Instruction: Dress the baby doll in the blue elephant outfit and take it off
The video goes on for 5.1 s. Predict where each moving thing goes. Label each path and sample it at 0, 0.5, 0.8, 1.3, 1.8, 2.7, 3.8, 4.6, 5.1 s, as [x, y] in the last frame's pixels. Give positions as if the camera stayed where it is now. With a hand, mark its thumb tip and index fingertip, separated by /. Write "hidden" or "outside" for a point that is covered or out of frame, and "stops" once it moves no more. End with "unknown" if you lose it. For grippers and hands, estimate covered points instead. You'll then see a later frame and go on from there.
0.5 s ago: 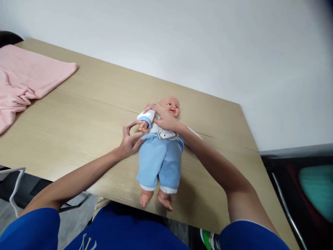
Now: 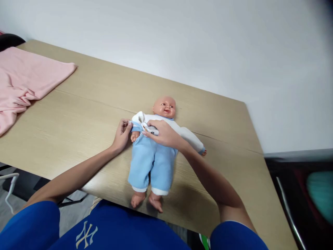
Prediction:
left hand: [132, 122]/[130, 125] [137, 115]/[133, 117] [140, 113]/[135, 113] unknown
right hand: [142, 131]/[147, 130] [148, 123]/[149, 122] [150, 122]/[152, 121] [154, 119]/[159, 119] [156, 122]/[159, 123] [189, 150]/[195, 140] [176, 143]/[178, 136] unknown

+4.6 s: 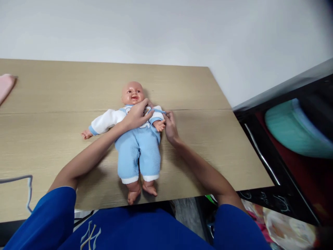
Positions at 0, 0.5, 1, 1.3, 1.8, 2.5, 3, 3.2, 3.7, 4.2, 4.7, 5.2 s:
left hand: [154, 111]/[152, 109] [148, 110]/[148, 108] [144, 112]/[147, 107] [145, 112]/[148, 106] [147, 115]/[146, 109] [117, 132]/[115, 134] [117, 129]/[112, 127] [117, 127]/[109, 126] [132, 199]/[118, 171] [129, 198]/[122, 180] [148, 192]/[149, 173] [113, 146]/[113, 137]

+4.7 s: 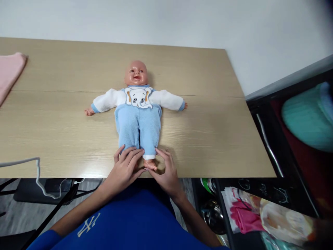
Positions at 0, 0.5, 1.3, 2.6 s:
blue elephant overalls: [138, 119] [138, 119] [140, 119] [137, 126]
left hand: [145, 167]/[147, 150] [115, 126]/[115, 118] [120, 114]/[119, 110] [156, 93]/[154, 82]
right hand: [146, 165]/[156, 148] [165, 134]/[165, 121] [160, 109]/[159, 109] [163, 115]/[166, 100]

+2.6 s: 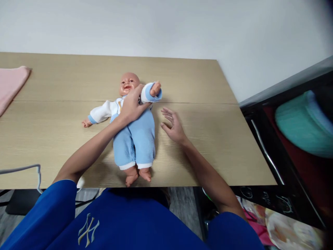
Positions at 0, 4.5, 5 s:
baby doll in white top: [132, 116] [118, 111] [126, 119]
blue elephant overalls: [134, 135] [117, 130] [125, 138]
left hand: [152, 102]/[150, 92] [106, 81]/[117, 78] [148, 126]/[148, 99]
right hand: [159, 123]/[162, 108] [146, 129]/[149, 126] [166, 115]/[152, 120]

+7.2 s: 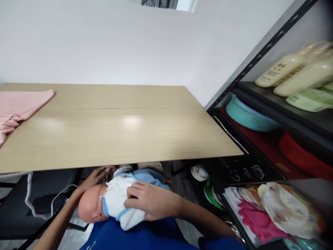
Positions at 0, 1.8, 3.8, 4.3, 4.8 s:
baby doll in white top: [124, 198] [133, 197] [130, 194] [126, 196] [127, 198]
blue elephant overalls: [149, 181] hidden [159, 185] [200, 186] [172, 166]

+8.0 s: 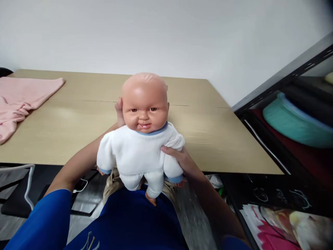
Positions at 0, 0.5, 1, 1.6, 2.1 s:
baby doll in white top: [143, 147] [144, 133] [145, 125] [145, 119] [145, 118]
right hand: [158, 146]/[157, 132] [158, 124]/[156, 125] [163, 118]/[161, 117] [161, 125]/[167, 119] [161, 125]/[165, 119]

